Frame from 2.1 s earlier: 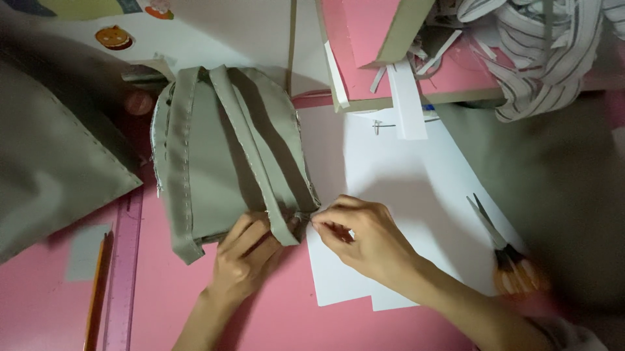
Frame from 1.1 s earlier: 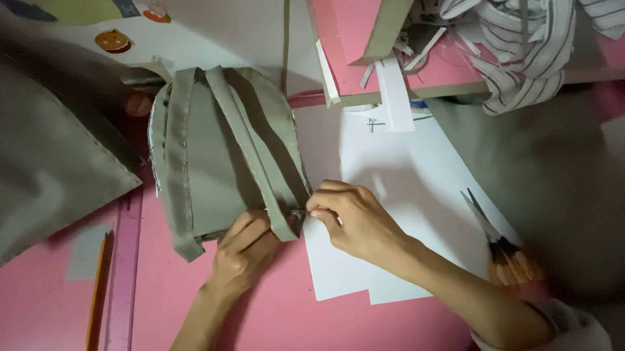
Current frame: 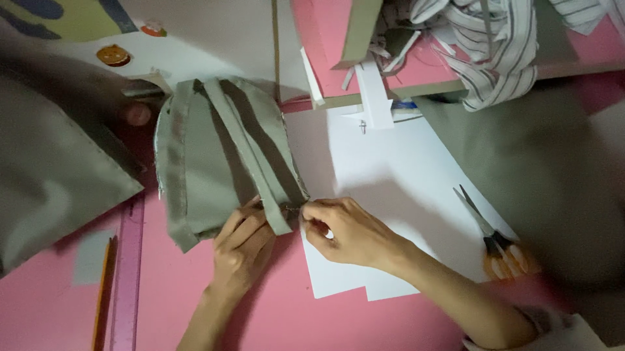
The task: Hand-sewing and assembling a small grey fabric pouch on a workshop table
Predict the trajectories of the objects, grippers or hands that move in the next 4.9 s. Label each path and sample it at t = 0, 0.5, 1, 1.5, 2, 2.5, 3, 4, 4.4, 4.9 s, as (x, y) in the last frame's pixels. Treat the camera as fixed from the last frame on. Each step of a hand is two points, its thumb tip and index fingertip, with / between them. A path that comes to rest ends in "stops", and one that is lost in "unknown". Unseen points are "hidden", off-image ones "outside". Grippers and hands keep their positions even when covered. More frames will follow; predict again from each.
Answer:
small grey fabric pouch: (228, 161) (227, 162) (227, 161) (224, 162) (222, 159) (215, 162) (219, 160) (220, 164) stops
sewing needle with thread: (296, 208) (297, 209) (293, 217) (291, 215) (286, 212) (270, 211) (313, 252) (336, 175) (327, 207) (320, 231)
left hand: (275, 225)/(278, 228) (287, 231)/(281, 226) (286, 221)/(271, 225) (279, 222)/(273, 204) (276, 216)/(281, 213) (277, 221)/(284, 221) (273, 222)/(283, 217) (278, 222)/(281, 224) (280, 222)/(285, 216) (289, 223)/(283, 220)
right hand: (311, 227)/(318, 231) (311, 220)/(319, 225) (306, 229)/(311, 237) (301, 227)/(308, 234) (291, 219)/(292, 228) (271, 199)/(272, 210) (330, 254)/(321, 255) (329, 189)/(330, 169) (413, 168)/(426, 162) (330, 235)/(324, 227)

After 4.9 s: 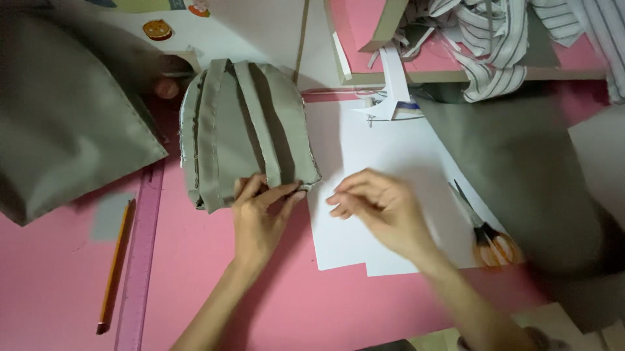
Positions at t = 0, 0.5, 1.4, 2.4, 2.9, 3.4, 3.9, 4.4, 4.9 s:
sewing needle with thread: (332, 195) (305, 197) (306, 191) (307, 193) (305, 201) stops
left hand: (301, 193)/(296, 189) (295, 193)/(291, 182) (286, 202)/(293, 187) (294, 214)/(293, 215) stops
right hand: (341, 198)/(336, 192) (313, 204)/(308, 200) (318, 199)/(312, 196) (314, 198)/(314, 193) (314, 206)/(310, 203) (317, 206)/(310, 205) (308, 203)/(305, 205) (312, 208)/(306, 207) (307, 208)/(307, 206)

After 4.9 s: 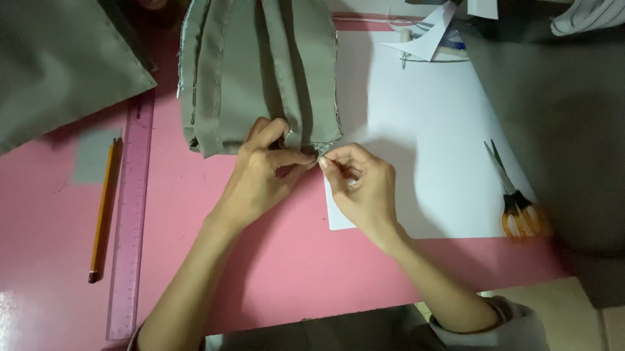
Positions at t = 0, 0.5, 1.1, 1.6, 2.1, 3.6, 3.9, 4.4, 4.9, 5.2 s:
small grey fabric pouch: (260, 71) (260, 68) (259, 64) (258, 64) (255, 62) stops
sewing needle with thread: (319, 156) (316, 151) (317, 146) (316, 142) (312, 139) (313, 137) (311, 140) (320, 140) stops
left hand: (307, 165)/(309, 163) (306, 163)/(308, 164) (291, 138)/(304, 144) (286, 137)/(305, 137) (289, 132)/(302, 132) (293, 134)/(303, 138) (291, 141)/(303, 150) (305, 143)/(301, 148) (305, 138)/(298, 147) (317, 150)/(309, 150)
right hand: (326, 161)/(326, 159) (320, 156)/(321, 155) (322, 149)/(324, 150) (321, 147)/(323, 145) (319, 145)/(319, 144) (320, 140)/(319, 138) (318, 140)/(320, 140) (327, 147)/(328, 144) (328, 140)/(328, 137) (325, 140)/(326, 139)

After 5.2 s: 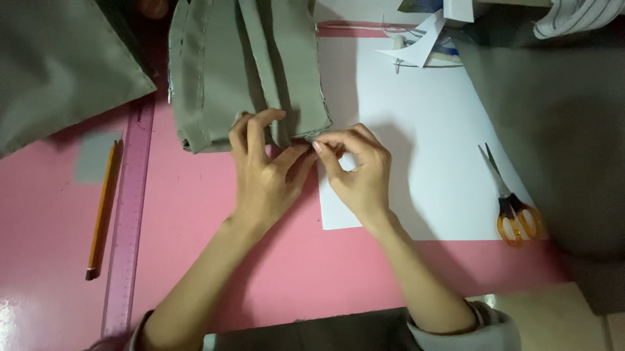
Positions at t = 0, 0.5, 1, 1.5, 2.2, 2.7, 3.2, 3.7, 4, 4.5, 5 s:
sewing needle with thread: (311, 141) (312, 142) (308, 140) (303, 140) (307, 140) (306, 141) (308, 137) (304, 138) (299, 138) (307, 142) (306, 144)
left hand: (311, 150)/(303, 150) (306, 146)/(303, 151) (306, 145)/(303, 150) (306, 145)/(301, 152) (298, 140)/(297, 132) (298, 143)/(297, 150) (301, 145)/(297, 154) (303, 146)/(298, 153) (297, 143)/(296, 149) stops
right hand: (318, 140)/(318, 140) (320, 146)/(317, 143) (315, 139)/(316, 139) (307, 138)/(312, 139) (313, 141)/(315, 143) (317, 144)/(309, 145) (315, 141)/(310, 143) (311, 137)/(312, 140) (308, 141)/(309, 139) (314, 145)/(312, 152) (311, 149)/(310, 153)

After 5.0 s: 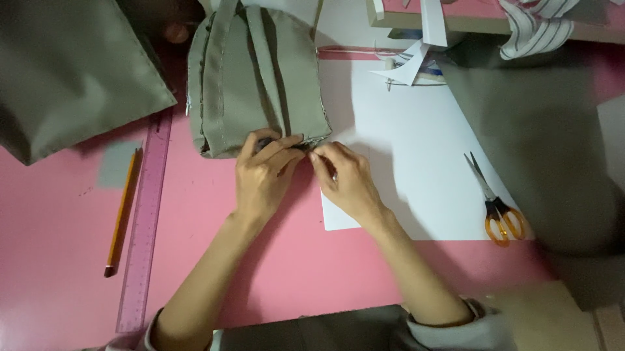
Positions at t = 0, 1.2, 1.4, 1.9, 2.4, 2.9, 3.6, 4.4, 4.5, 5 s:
sewing needle with thread: (310, 150) (320, 158) (325, 160) (353, 154) (290, 126) (335, 121) (365, 174) (308, 147) (306, 143) (299, 136)
left hand: (299, 150)/(299, 155) (306, 145)/(308, 145) (310, 148)/(302, 140) (305, 148)/(304, 136) (302, 151)/(303, 142) (302, 150)/(303, 138) (305, 151)/(304, 138) (297, 158)/(301, 139) (297, 161)/(300, 140) (294, 158)/(295, 144)
right hand: (314, 154)/(313, 159) (327, 171)/(327, 169) (336, 177)/(335, 177) (351, 159)/(355, 167) (297, 128)/(289, 126) (348, 118)/(346, 122) (372, 185)/(364, 178) (310, 154)/(312, 155) (308, 148)/(313, 144) (305, 136)/(307, 141)

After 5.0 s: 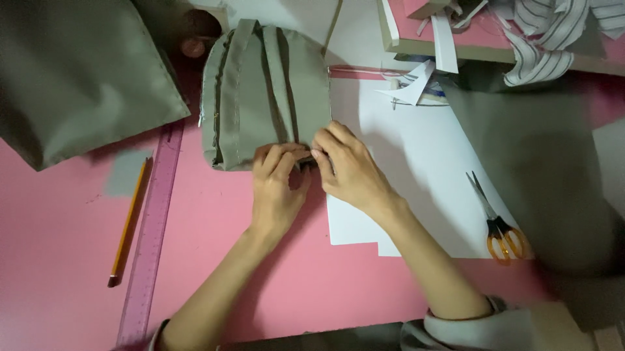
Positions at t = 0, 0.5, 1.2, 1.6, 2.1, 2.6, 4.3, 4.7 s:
small grey fabric pouch: (267, 95) (266, 96) (266, 95) (265, 96) (267, 96) (267, 98) (310, 113) (310, 113)
sewing needle with thread: (311, 149) (311, 152) (309, 155) (344, 127) (431, 114) (473, 191) hidden hidden
left hand: (305, 170)/(306, 157) (305, 170)/(308, 158) (305, 168)/(307, 158) (305, 168)/(309, 156) (313, 162)/(312, 153) (313, 158)/(313, 156) (312, 103)/(327, 105) (327, 122)/(342, 121)
right hand: (318, 150)/(319, 155) (316, 153)/(317, 152) (320, 152)/(310, 157) (353, 118)/(351, 118) (439, 119)/(456, 110) (500, 160)/(519, 165) unknown

